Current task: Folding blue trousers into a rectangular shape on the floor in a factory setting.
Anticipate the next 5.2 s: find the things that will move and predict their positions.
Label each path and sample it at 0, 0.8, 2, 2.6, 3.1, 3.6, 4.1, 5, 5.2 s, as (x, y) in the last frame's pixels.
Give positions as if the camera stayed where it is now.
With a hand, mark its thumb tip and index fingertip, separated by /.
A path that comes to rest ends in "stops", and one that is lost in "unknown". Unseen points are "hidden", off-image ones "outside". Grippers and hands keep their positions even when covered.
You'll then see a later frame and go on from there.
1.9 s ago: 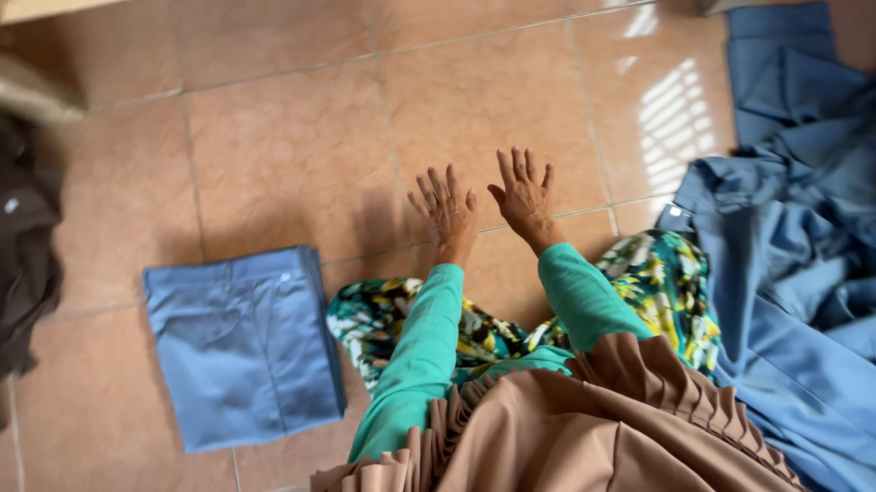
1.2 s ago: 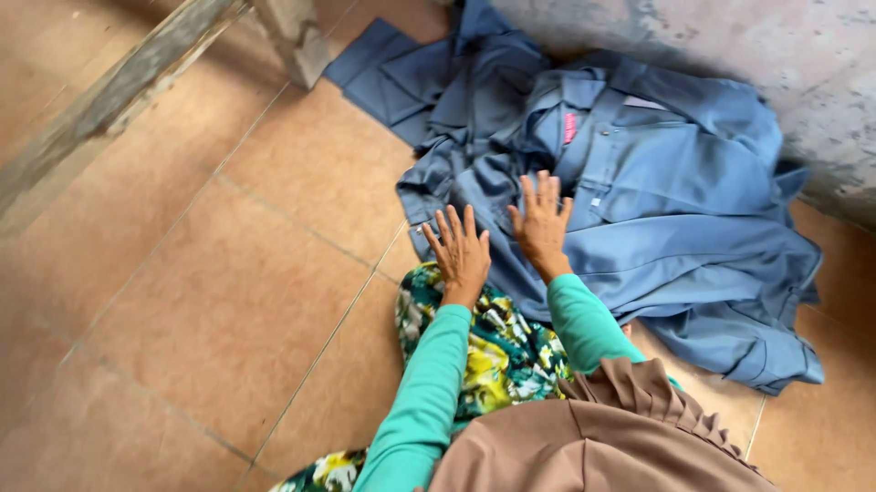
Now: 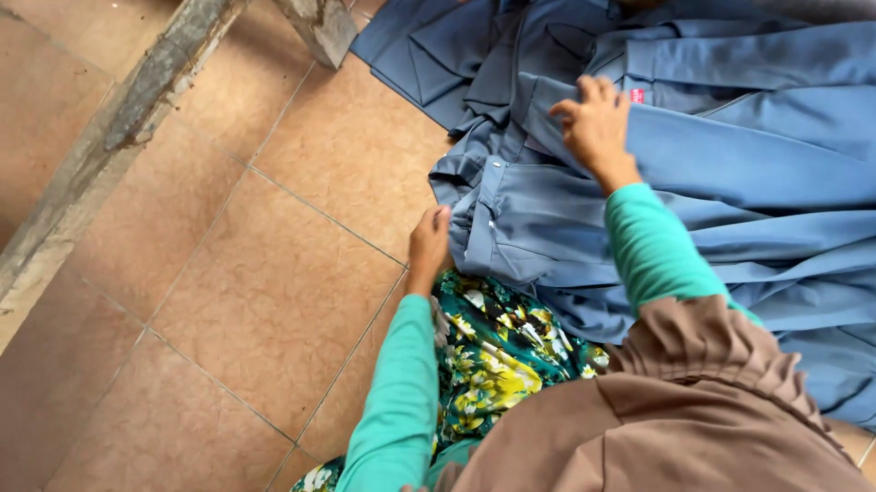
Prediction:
blue trousers: (698, 205) (662, 239) (343, 276) (287, 361) (256, 400) (233, 423) (203, 464) (252, 432) (245, 442)
left hand: (446, 211)/(448, 209) (475, 239)/(478, 194) (187, 386)/(191, 379) outside (246, 417)/(292, 400) (176, 485)/(204, 457) outside (319, 435)/(295, 426) (313, 443)/(293, 428)
right hand: (567, 119)/(552, 111) (496, 219)/(500, 215) (363, 238)/(358, 229) (317, 386)/(317, 378) (308, 413)/(308, 411) (391, 285)/(391, 287) (375, 381)/(366, 385) (406, 319)/(418, 297) (385, 339)/(407, 301)

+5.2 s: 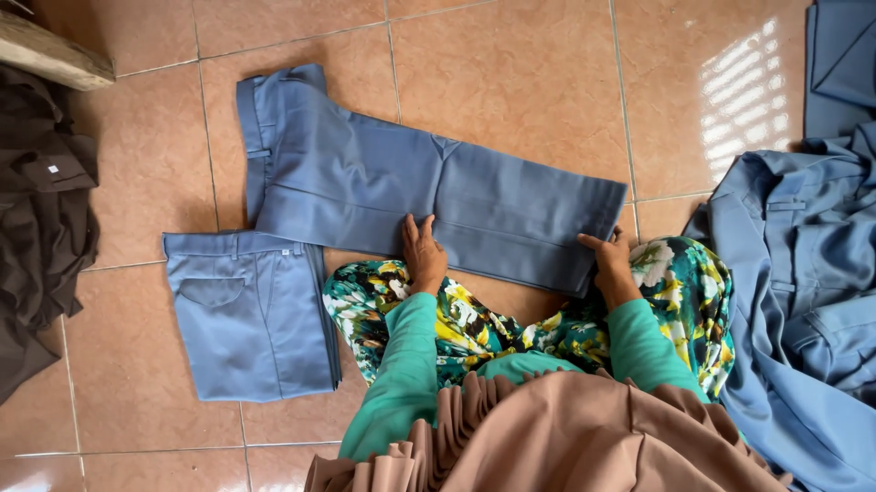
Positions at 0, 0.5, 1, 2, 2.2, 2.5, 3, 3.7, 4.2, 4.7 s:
blue trousers: (424, 194) (503, 180) (465, 173) (435, 162) (492, 165) (566, 172) (517, 171) (516, 176) (445, 203) (503, 183)
left hand: (434, 243)/(431, 218) (516, 244)/(534, 218) (542, 207)/(551, 204) (445, 221)/(447, 203) (507, 231)/(510, 211) (564, 227)/(568, 214) (449, 199)/(437, 193) (465, 236)/(434, 229) (415, 240)/(410, 232) (533, 244)/(530, 277)
right hand: (573, 233)/(608, 223) (749, 198)/(732, 187) (610, 141)/(606, 135) (603, 194)/(609, 189) (677, 183)/(683, 163) (648, 153)/(668, 120) (535, 225)/(547, 193) (537, 261)/(559, 212) (516, 265)/(502, 236) (542, 229)/(540, 242)

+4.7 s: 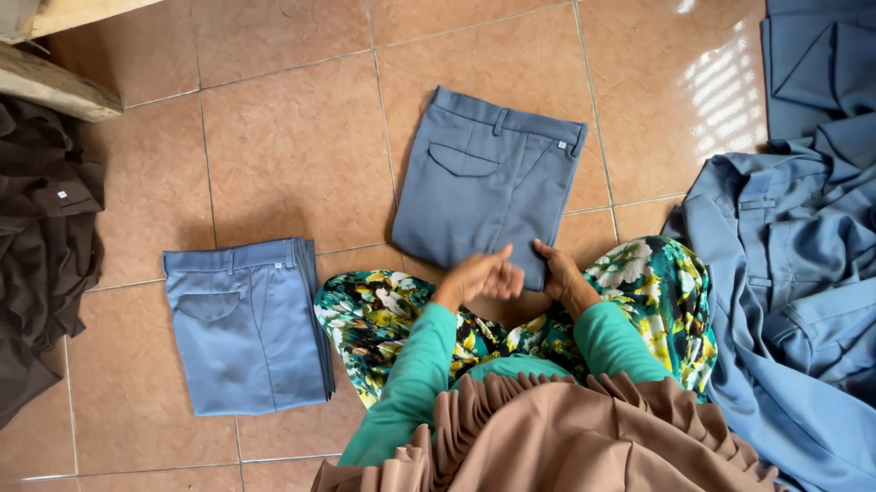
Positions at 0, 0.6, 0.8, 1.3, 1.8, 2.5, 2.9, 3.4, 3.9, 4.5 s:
blue trousers: (489, 189) (492, 196) (484, 225) (333, 246) (258, 324) (254, 321) (248, 332) stops
left hand: (517, 243)/(516, 275) (476, 249)/(462, 250) (463, 259)/(446, 254) (265, 305)/(252, 293) (257, 404)/(250, 415) (270, 402)/(234, 434) (273, 321)/(241, 311) (297, 290)/(263, 283) (340, 256)/(318, 241) (453, 240)/(440, 219)
right hand: (528, 231)/(529, 246) (540, 226)/(534, 242) (547, 198)/(548, 214) (382, 168)/(380, 147) (305, 277)/(319, 249) (297, 271)/(314, 245) (283, 294)/(238, 281) (306, 280)/(271, 257) (365, 253)/(351, 220) (472, 238)/(476, 202)

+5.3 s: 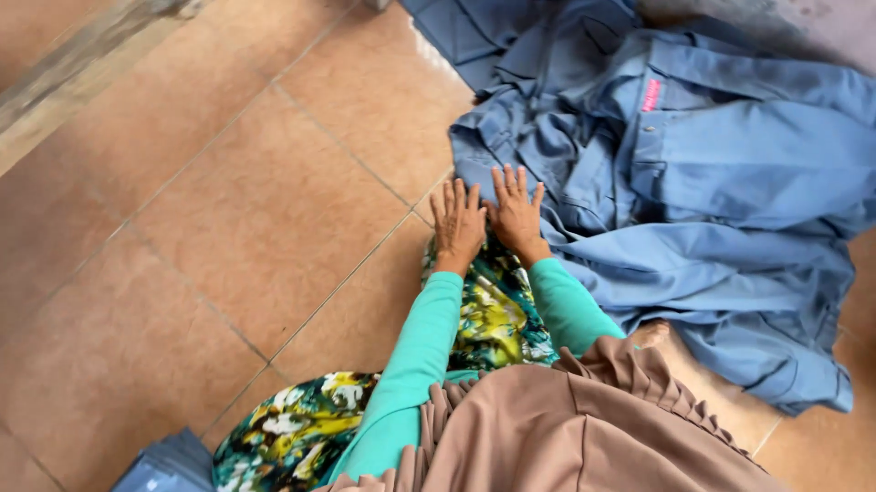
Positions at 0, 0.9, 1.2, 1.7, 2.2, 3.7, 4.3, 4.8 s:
blue trousers: (753, 157) (757, 141) (744, 127) (675, 148) (677, 126) (644, 183) (555, 169) (360, 137)
left hand: (485, 210)/(476, 184) (590, 193)/(568, 166) (535, 182)/(524, 172) (526, 163)/(520, 136) (462, 159)/(462, 123) (443, 181)/(449, 172) (331, 199)/(342, 188) (141, 275)/(135, 252)
right hand: (485, 205)/(494, 168) (580, 149)/(586, 128) (573, 108)/(569, 105) (667, 55)/(661, 21) (496, 167)/(505, 145) (549, 240)/(559, 223) (504, 189)/(502, 189) (356, 131)/(359, 131)

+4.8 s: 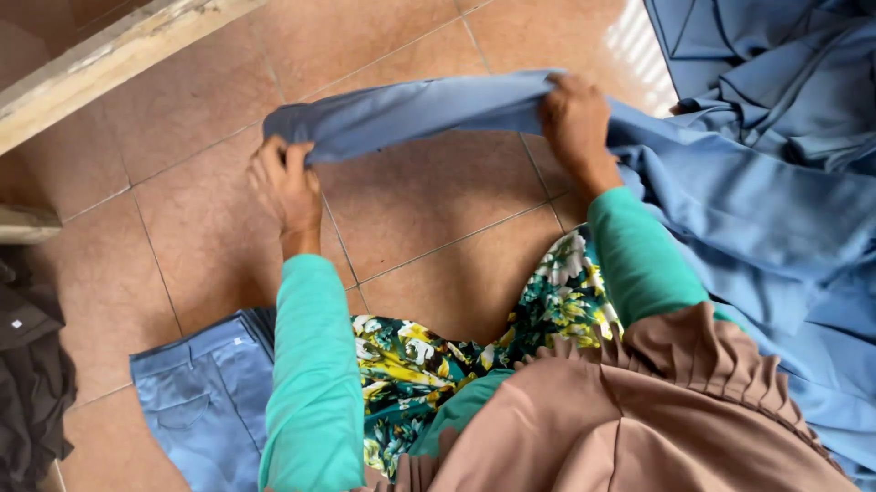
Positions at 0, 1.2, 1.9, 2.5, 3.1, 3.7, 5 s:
blue trousers: (589, 123) (442, 220) (412, 223) (394, 213) (383, 227) stops
left hand: (303, 170)/(308, 148) (296, 260)/(320, 268) (328, 261)/(341, 269) (276, 248)/(301, 252) (254, 273)/(278, 260) (293, 297)/(288, 322) (377, 275)/(375, 283)
right hand: (545, 101)/(548, 102) (465, 247)/(463, 247) (448, 238)/(433, 224) (493, 149)/(490, 151) (510, 254)/(506, 242) (540, 219)/(545, 198) (538, 213)/(550, 183)

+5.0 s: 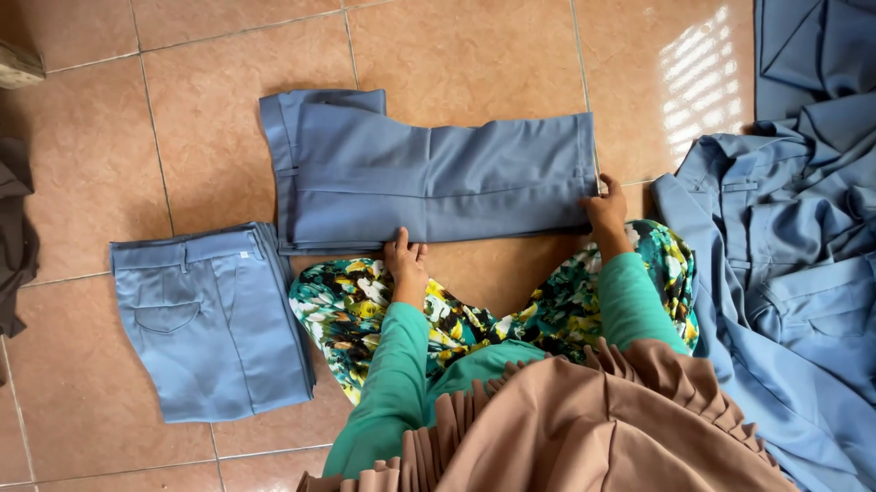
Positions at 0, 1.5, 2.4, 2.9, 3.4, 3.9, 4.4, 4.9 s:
blue trousers: (424, 180) (502, 170) (453, 164) (454, 163) (549, 162) (483, 168) (481, 171) (451, 198)
left hand: (406, 226)/(398, 234) (528, 206)/(526, 188) (454, 170)/(452, 177) (465, 210)/(463, 187) (529, 206)/(534, 186) (429, 198)/(420, 201) (435, 227)/(397, 220) (424, 253)/(425, 248)
right hand: (581, 202)/(601, 174) (721, 155)/(718, 118) (537, 170)/(545, 130) (612, 172)/(619, 163) (687, 119)/(691, 111) (519, 209)/(525, 179) (517, 258)/(525, 208) (521, 262)/(510, 215)

